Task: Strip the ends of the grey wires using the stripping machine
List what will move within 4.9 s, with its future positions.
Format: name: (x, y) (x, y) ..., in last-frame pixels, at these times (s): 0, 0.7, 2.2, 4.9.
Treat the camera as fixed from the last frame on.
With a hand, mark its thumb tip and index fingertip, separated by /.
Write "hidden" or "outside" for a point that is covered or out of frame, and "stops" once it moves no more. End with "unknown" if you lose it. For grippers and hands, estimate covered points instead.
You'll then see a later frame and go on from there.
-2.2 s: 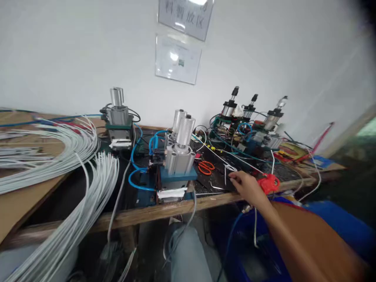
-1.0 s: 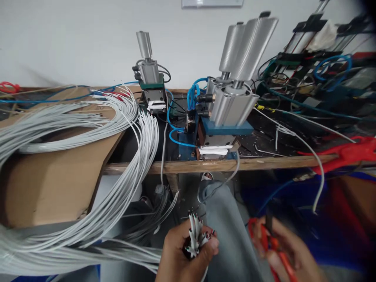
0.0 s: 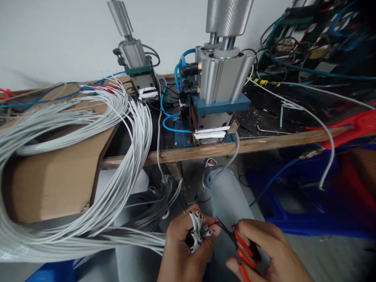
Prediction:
red-handled scissors: hidden (242, 248) (241, 245) (287, 106)
bundle of grey wires: (196, 234) (199, 237) (202, 241) (177, 212)
left hand: (217, 223)/(221, 230) (218, 225)/(221, 236) (219, 226)/(221, 241) (202, 203)/(206, 208)

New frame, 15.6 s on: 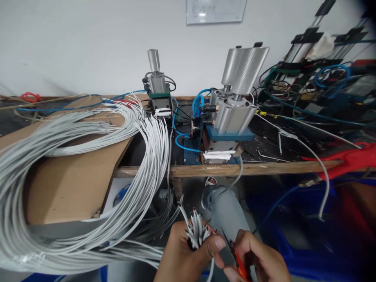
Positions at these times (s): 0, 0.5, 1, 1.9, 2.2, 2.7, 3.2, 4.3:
red-handled scissors: hidden hidden (238, 261) (242, 256) (244, 256) (247, 257) (312, 249) (242, 265)
bundle of grey wires: (196, 233) (195, 233) (197, 234) (198, 240) (197, 240) (197, 244) (188, 249) (191, 251)
left hand: (227, 232)/(221, 251) (232, 235)/(217, 247) (234, 236)/(220, 249) (232, 238)/(221, 260) (230, 238)/(220, 256) (232, 239)/(221, 262) (219, 240)/(210, 263) (234, 242)/(217, 267)

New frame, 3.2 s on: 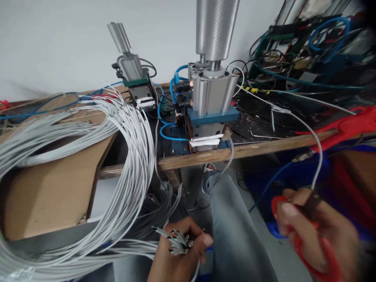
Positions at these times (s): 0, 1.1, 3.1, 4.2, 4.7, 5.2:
red-handled scissors: (303, 227) (234, 249) (318, 215) (228, 254) (232, 255) (287, 231)
bundle of grey wires: (179, 243) (178, 247) (165, 250) (173, 254) (178, 259) (182, 263)
left hand: (210, 230)/(202, 253) (221, 234)/(208, 257) (203, 235)/(191, 256) (212, 244)/(195, 263) (218, 238)/(199, 263) (212, 245)/(198, 264)
right hand: (272, 208)/(290, 228) (216, 242)/(245, 257) (291, 193)/(302, 217) (216, 243)/(240, 261) (220, 245)/(239, 266) (261, 206)/(280, 226)

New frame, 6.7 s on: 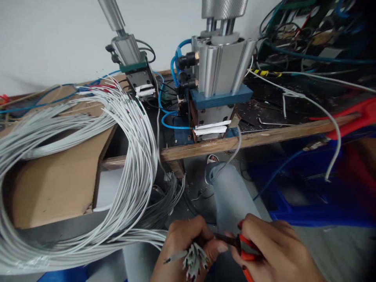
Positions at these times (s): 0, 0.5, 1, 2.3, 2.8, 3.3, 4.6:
red-handled scissors: (244, 248) (255, 246) (266, 244) (277, 89) stops
bundle of grey wires: (193, 259) (187, 262) (181, 260) (190, 244) (177, 227) (166, 211) hidden
left hand: (230, 241)/(208, 258) (214, 238)/(204, 260) (223, 238)/(201, 255) (206, 227)/(205, 226) unknown

